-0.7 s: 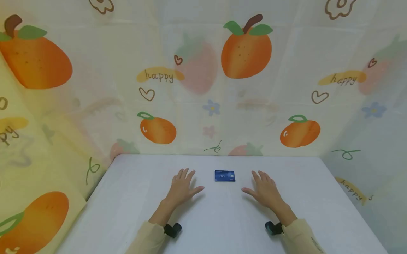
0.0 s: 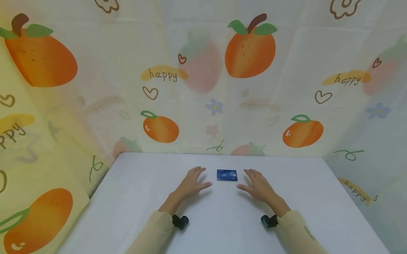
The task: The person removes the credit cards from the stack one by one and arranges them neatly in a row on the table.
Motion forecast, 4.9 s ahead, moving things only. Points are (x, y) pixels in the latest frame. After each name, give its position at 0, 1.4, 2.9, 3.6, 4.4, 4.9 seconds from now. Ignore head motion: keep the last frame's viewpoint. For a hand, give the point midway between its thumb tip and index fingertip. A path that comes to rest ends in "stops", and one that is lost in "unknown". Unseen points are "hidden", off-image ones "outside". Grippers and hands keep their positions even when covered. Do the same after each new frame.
left hand: (205, 176) (220, 172) (219, 175) (219, 174) (218, 177) (216, 180)
right hand: (237, 178) (228, 173) (227, 176) (227, 175) (226, 177) (225, 181)

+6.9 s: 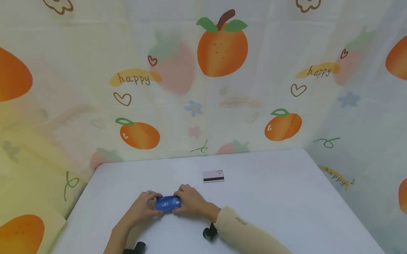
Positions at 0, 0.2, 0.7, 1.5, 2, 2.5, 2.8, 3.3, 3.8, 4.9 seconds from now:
dark blue credit card: (169, 204) (161, 206) (144, 213) (136, 214) stops
left hand: (160, 205) (152, 207) (136, 214) (128, 216) (128, 215) (128, 215) (128, 215) (128, 214) (133, 209) (164, 198)
right hand: (170, 203) (163, 206) (147, 212) (141, 213) (141, 213) (140, 213) (141, 213) (141, 213) (146, 210) (176, 200)

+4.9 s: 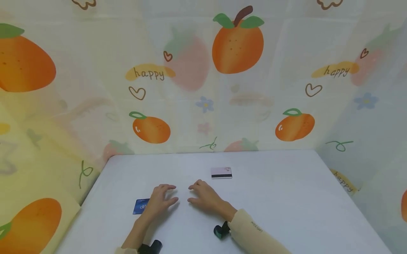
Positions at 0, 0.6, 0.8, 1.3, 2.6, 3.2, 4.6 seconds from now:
left hand: (174, 192) (189, 185) (193, 182) (199, 175) (211, 171) stops
right hand: (185, 194) (203, 187) (208, 183) (217, 176) (222, 172) stops

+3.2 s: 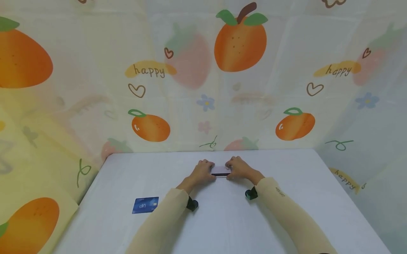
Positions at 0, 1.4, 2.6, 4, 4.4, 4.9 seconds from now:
pale pink card with black stripe: (221, 171) (221, 170) (222, 170) (219, 173) (216, 175) (213, 177)
left hand: (212, 171) (212, 171) (213, 171) (209, 173) (206, 175) (202, 177)

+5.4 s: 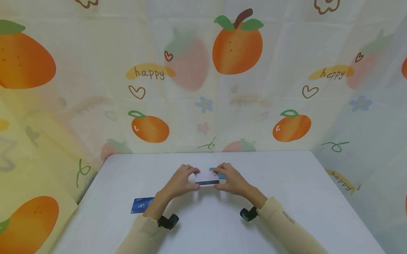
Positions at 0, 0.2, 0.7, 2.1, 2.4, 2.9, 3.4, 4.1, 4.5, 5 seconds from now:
pale pink card with black stripe: (207, 179) (205, 179) (203, 182) (190, 188) (189, 189) (184, 191) (180, 194) (177, 198) (174, 200) (171, 201)
left hand: (196, 179) (195, 180) (192, 182) (181, 189) (179, 191) (174, 192) (171, 196) (167, 199) (164, 201) (161, 202)
right hand: (209, 179) (208, 179) (205, 182) (193, 189) (191, 190) (187, 191) (184, 195) (180, 198) (177, 200) (174, 201)

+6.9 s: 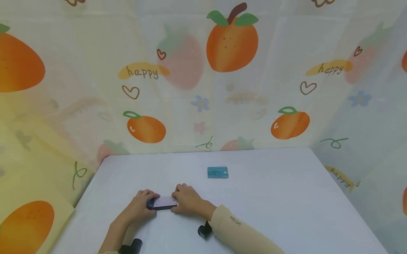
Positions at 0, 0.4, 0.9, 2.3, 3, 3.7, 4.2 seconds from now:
left hand: (155, 204) (155, 204) (155, 204) (175, 187) (188, 178) (196, 174) (204, 173)
right hand: (169, 203) (169, 203) (168, 204) (187, 183) (202, 175) (212, 172) (218, 172)

